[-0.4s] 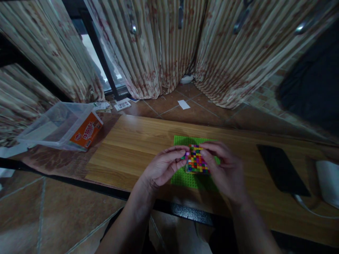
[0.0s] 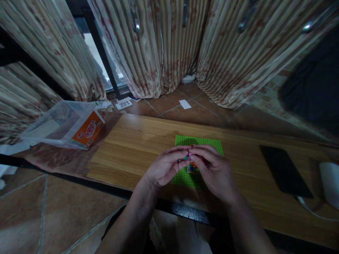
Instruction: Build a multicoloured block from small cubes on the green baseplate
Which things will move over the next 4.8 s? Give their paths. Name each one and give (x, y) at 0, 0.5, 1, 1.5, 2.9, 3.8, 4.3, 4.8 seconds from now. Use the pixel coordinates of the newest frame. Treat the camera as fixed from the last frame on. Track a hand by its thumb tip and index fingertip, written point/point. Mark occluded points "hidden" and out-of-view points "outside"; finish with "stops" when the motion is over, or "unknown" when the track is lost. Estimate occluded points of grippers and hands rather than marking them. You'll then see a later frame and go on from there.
small green cube: (186, 159) (183, 160) (176, 152) hidden hidden hidden (184, 154) (183, 155)
small pink cube: (190, 154) (190, 157) (225, 151) (215, 152) hidden hidden hidden hidden
small magenta cube: hidden (179, 161) (178, 149) (182, 151) (180, 151) (188, 153) (195, 154) (202, 149)
left hand: (189, 154)/(190, 149) (189, 154)/(191, 151) (178, 145)/(179, 147) (184, 151)/(183, 147) (183, 151)/(185, 147) (193, 152)/(187, 149) (188, 148)/(185, 148) (185, 149)/(186, 150)
right hand: (192, 156)/(187, 153) (194, 155)/(191, 155) (225, 151)/(224, 151) (214, 152)/(214, 152) (213, 148)/(210, 150) (188, 157)/(186, 156) (197, 156)/(194, 152) (204, 152)/(201, 150)

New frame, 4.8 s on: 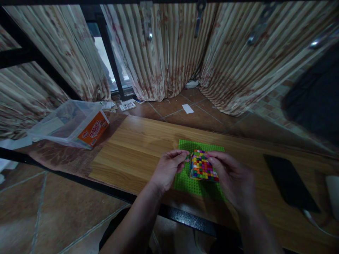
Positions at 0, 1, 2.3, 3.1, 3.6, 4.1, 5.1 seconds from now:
left hand: (189, 154)/(190, 155) (193, 157)/(194, 158) (190, 153)/(190, 154) (194, 155)/(193, 156) (195, 157)/(192, 155) (191, 157)/(196, 159) (195, 161)/(200, 159)
right hand: (209, 158)/(206, 155) (201, 156)/(199, 156) (216, 153)/(212, 152) (194, 160)/(190, 159) (194, 160)/(191, 158) (201, 157)/(199, 156) (199, 151)/(199, 152)

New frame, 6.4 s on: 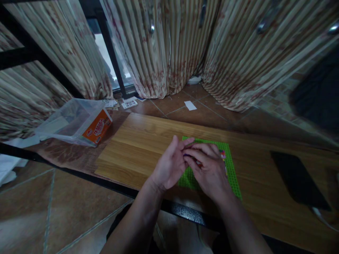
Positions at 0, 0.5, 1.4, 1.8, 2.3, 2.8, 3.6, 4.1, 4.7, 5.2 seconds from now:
small orange cube: hidden (174, 159) (177, 160) (180, 156) (185, 151) (196, 154) (194, 153) hidden hidden hidden
left hand: (176, 134)/(197, 141) (165, 144)/(163, 141) (174, 160)/(178, 160) (174, 159)/(178, 161) (187, 154)/(189, 151) (198, 156)/(197, 148) (193, 157)/(198, 154) (196, 162)/(203, 156) (197, 163)/(201, 155) (193, 148)/(197, 144)
right hand: (187, 156)/(181, 153) (215, 145)/(210, 144) (200, 151)/(199, 150) (200, 151)/(198, 151) (216, 146)/(213, 147) (201, 155)/(196, 152) (208, 155)/(205, 155) (203, 154)/(201, 156) (202, 153)/(200, 156) (225, 145)/(219, 146)

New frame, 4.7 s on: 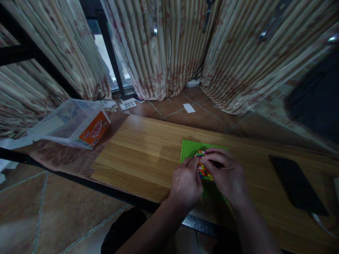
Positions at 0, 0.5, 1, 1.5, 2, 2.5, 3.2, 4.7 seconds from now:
left hand: (198, 168)/(201, 159) (194, 152)/(198, 149) (203, 152)/(206, 153) (205, 152)/(207, 153) (209, 152)/(203, 157) (216, 155)/(208, 157) (204, 149)/(206, 155) (194, 150)/(189, 143)
right hand: (202, 158)/(201, 161) (226, 150)/(220, 150) (223, 150)/(213, 150) (225, 151)/(215, 152) (227, 152)/(212, 154) (216, 154)/(207, 155) (215, 155)/(206, 156) (208, 152)/(197, 154)

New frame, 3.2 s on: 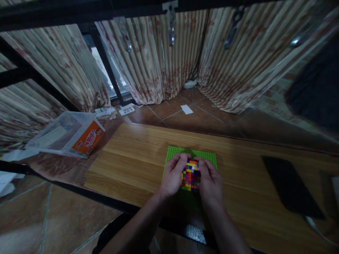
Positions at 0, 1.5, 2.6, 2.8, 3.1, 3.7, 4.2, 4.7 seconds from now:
left hand: (188, 154)/(192, 159) (179, 155)/(178, 147) (188, 165)/(177, 152) stops
right hand: (200, 159)/(194, 160) (192, 156)/(186, 158) (188, 156)/(184, 157) stops

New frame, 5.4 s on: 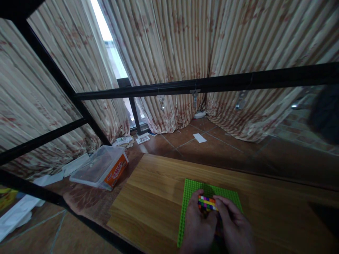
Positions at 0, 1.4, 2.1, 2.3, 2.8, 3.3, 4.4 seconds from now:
left hand: (216, 211)/(203, 193) (218, 212)/(206, 194) (217, 212)/(206, 194) (217, 211)/(206, 195) (214, 207)/(207, 193) (206, 195)/(209, 197) (210, 199)/(210, 205)
right hand: (217, 200)/(212, 200) (217, 200)/(212, 199) (216, 200)/(212, 200) (216, 200)/(211, 199) (230, 198)/(221, 193) (219, 195)/(212, 197) (218, 199)/(214, 202)

